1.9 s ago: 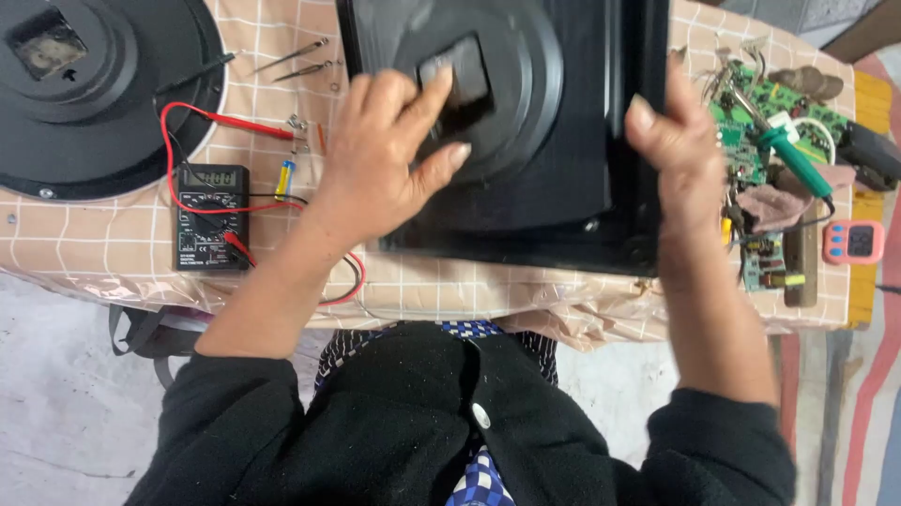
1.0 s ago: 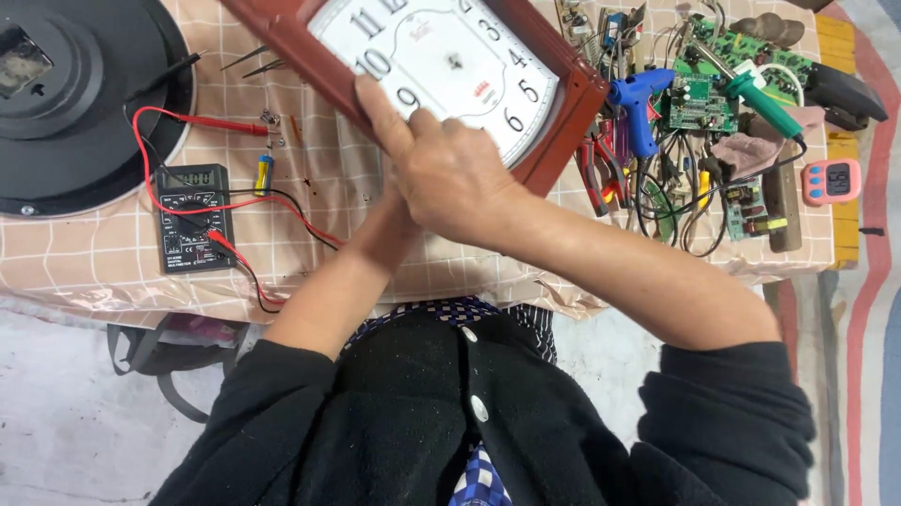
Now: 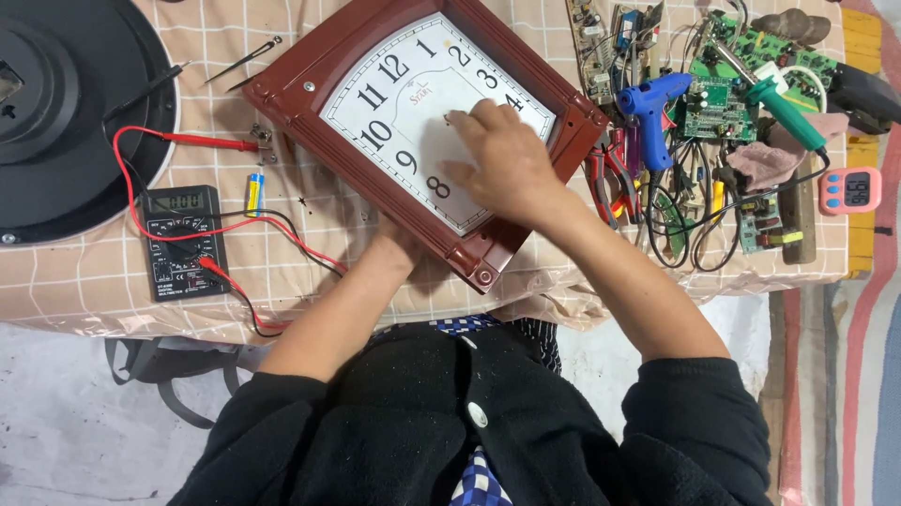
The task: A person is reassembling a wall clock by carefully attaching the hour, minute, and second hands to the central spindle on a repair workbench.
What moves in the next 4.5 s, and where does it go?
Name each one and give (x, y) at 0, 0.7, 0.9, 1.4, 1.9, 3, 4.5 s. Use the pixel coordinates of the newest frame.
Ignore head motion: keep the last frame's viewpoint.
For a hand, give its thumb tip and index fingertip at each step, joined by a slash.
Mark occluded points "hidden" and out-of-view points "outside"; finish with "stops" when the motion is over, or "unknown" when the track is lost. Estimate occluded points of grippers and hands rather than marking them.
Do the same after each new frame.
left hand: (385, 181)/(348, 172) (380, 154)/(386, 153) (370, 152)/(395, 150) (331, 160)/(393, 142) (324, 161)/(377, 141) (428, 199)/(424, 167) (446, 182)/(429, 126)
right hand: (448, 171)/(450, 115) (458, 169)/(460, 130) (455, 173)/(458, 132) (455, 176)/(458, 130) (454, 184)/(457, 133) (447, 192)/(452, 139) (531, 196)/(582, 151)

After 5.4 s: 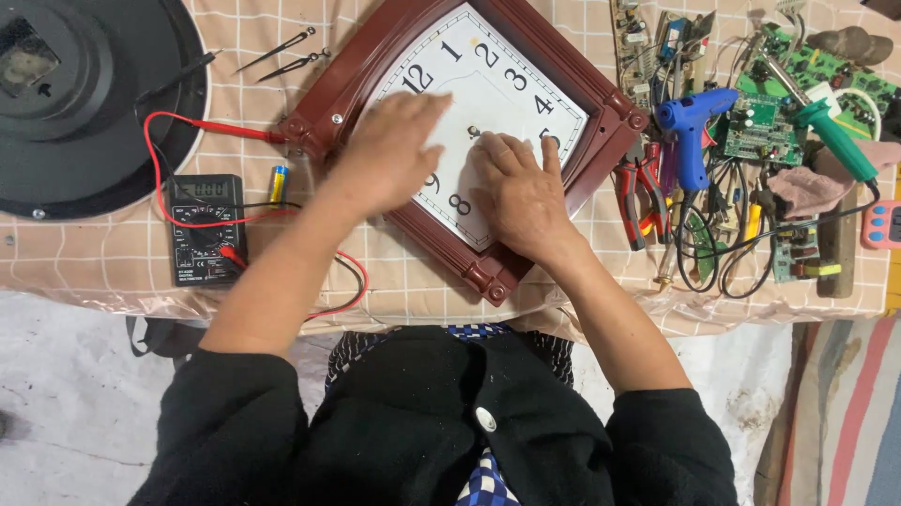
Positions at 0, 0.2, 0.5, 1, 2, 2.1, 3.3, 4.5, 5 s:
short black clock hand: (291, 66) (291, 66) (301, 58) (307, 53) (367, 77) (399, 97) (500, 153) (508, 158) (508, 153)
left hand: (435, 144)/(443, 98) (303, 34)/(312, 29) (280, 59)/(279, 60) (299, 68)/(281, 68) (364, 92)/(352, 83) (390, 112)/(379, 100) (470, 155)/(470, 146) (472, 148)/(489, 127) (477, 143)/(482, 125)
right hand: (474, 194)/(474, 156) (471, 190)/(476, 151) (472, 193)/(475, 151) (469, 194)/(475, 151) (472, 194)/(478, 154) (473, 194)/(477, 152) (479, 201)/(481, 156) (483, 191)/(487, 153) (474, 177)/(498, 166)

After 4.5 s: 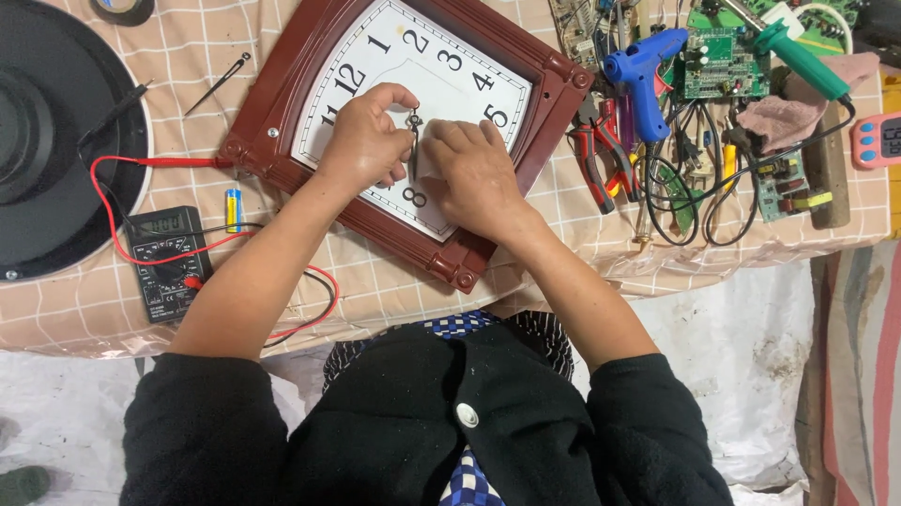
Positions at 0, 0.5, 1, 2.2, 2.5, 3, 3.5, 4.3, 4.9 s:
short black clock hand: (414, 141) (419, 136) (414, 136) (411, 137) (410, 140) (405, 145) (424, 122) stops
left hand: (404, 138)/(418, 113) (408, 132)/(410, 113) (392, 114)/(408, 110) (381, 133)/(383, 118) (382, 131)/(384, 127) (378, 137)/(380, 133) (390, 132)/(399, 108) (398, 113)/(408, 113) (397, 114)/(403, 117)
right hand: (429, 179)/(425, 140) (418, 167)/(439, 152) (428, 156)/(445, 152) (439, 143)/(438, 144) (443, 146)/(435, 147) (423, 146)/(427, 150) (448, 135)/(445, 130) (446, 131)/(436, 123) (446, 133)/(438, 131)

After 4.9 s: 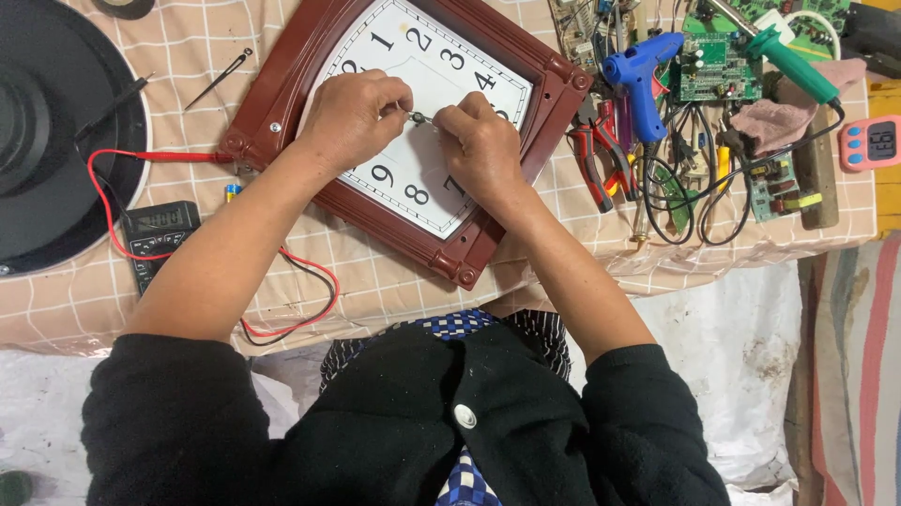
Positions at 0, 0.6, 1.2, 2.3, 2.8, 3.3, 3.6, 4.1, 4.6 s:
left hand: (400, 111)/(407, 114) (399, 110)/(412, 111) (399, 113)/(409, 116) (389, 139)/(410, 108) (407, 123)/(411, 110) stops
right hand: (449, 130)/(442, 128) (452, 133)/(437, 122) (450, 130)/(439, 122) (439, 146)/(431, 118) (440, 152)/(433, 113) (444, 160)/(439, 123) (448, 164)/(438, 115) (440, 164)/(446, 110) (439, 167)/(439, 106)

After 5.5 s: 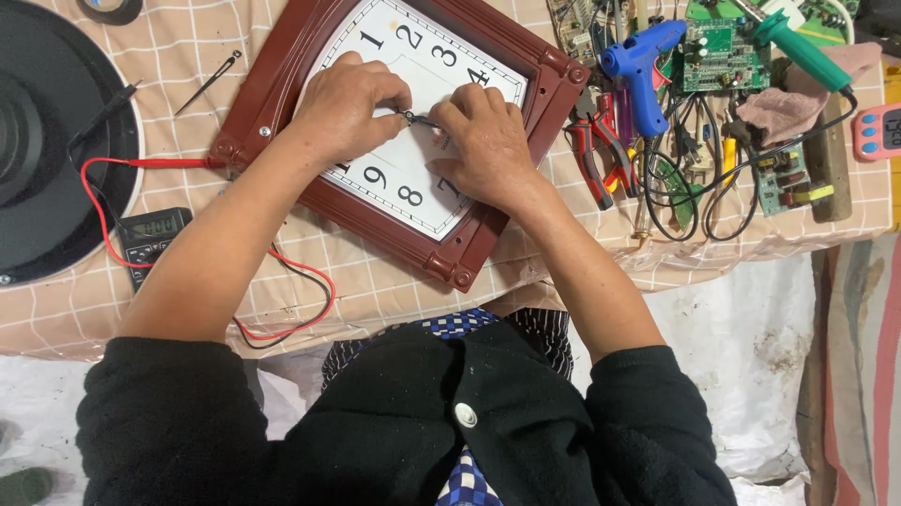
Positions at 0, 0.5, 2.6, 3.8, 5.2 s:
brown-framed wall clock: (403, 115) (403, 115) (395, 121) (404, 120) (445, 146)
short black clock hand: (421, 119) (422, 122) (210, 45) (223, 53) (218, 61)
left hand: (403, 120)/(405, 112) (399, 116)/(402, 115) (186, 42)/(181, 58) (283, 98)/(296, 83) (199, 78)/(200, 61)
right hand: (435, 169)/(437, 117) (436, 168)/(435, 116) (490, 167)/(505, 127) (515, 167)/(548, 125) (550, 202)/(587, 163)

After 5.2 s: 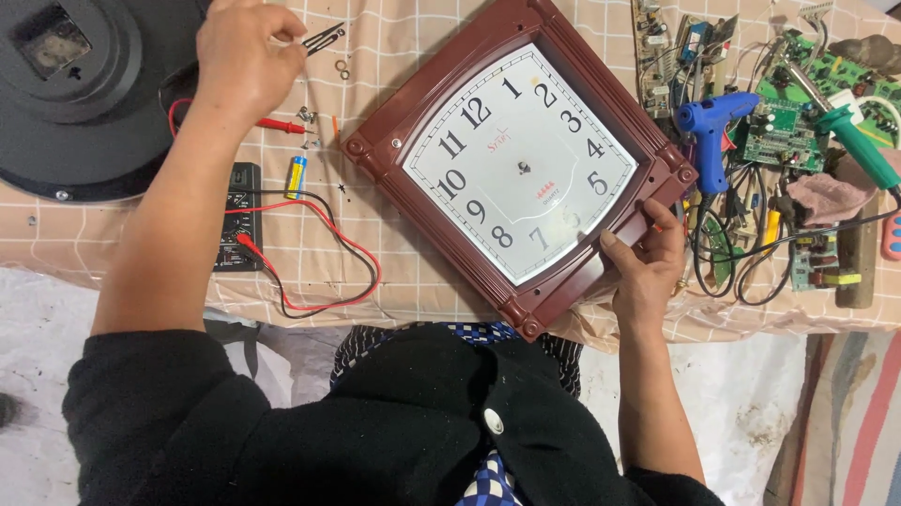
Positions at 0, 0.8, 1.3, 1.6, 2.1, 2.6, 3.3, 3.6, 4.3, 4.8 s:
left hand: (297, 48)/(303, 32) (421, 117)/(422, 95) (408, 120)/(425, 82) (408, 120)/(423, 84) (404, 121)/(419, 86) (453, 150)/(448, 96) (498, 202)/(515, 153) stops
right hand: (605, 236)/(648, 206) (605, 237)/(650, 207) (607, 236)/(645, 195) (607, 233)/(646, 193) (609, 233)/(644, 192) (611, 232)/(681, 199) (606, 233)/(614, 214) (605, 230)/(614, 214) (610, 223)/(615, 208) (612, 223)/(617, 204)

